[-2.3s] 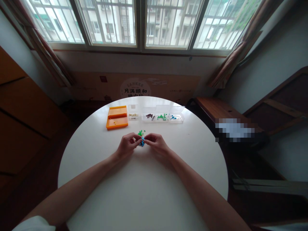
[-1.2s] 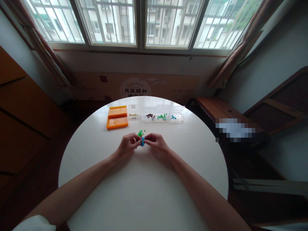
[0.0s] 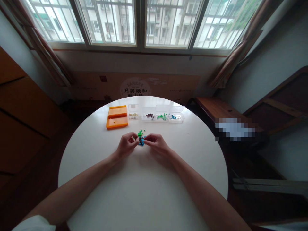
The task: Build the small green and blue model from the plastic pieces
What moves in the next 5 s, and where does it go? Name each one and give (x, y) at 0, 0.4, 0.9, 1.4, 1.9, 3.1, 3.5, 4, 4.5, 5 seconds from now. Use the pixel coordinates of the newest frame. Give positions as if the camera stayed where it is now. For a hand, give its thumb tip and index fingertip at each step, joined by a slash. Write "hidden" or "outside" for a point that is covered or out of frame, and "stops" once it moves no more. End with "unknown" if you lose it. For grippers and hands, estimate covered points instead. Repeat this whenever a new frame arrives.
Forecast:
small blue plastic piece: hidden hidden hidden hidden hidden (149, 134) (169, 125) (171, 120) (173, 117) hidden
left hand: (140, 140)/(139, 141) (142, 142)/(143, 140) (143, 142)/(142, 141) (143, 142)/(145, 139) (143, 141)/(145, 140) (143, 142)/(143, 142) (144, 142)/(144, 142) (144, 142)/(145, 142) (140, 137)/(141, 136) (140, 137)/(141, 137)
right hand: (144, 142)/(143, 141) (144, 142)/(143, 140) (144, 141)/(143, 139) (144, 140)/(144, 139) (145, 140)/(144, 139) (151, 134)/(151, 133) (170, 121)/(172, 123) (171, 119)/(175, 118) (149, 134)/(146, 132) (147, 138)/(142, 136)

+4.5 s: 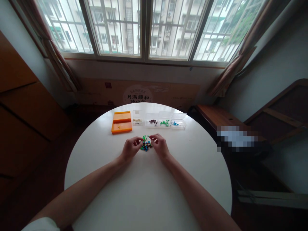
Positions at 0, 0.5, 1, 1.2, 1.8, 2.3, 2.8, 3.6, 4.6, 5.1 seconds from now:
right hand: (152, 139)/(149, 137) (150, 143)/(145, 141) (150, 143)/(146, 142) (150, 141)/(147, 139) (147, 142)/(147, 141) (147, 142)/(146, 141) stops

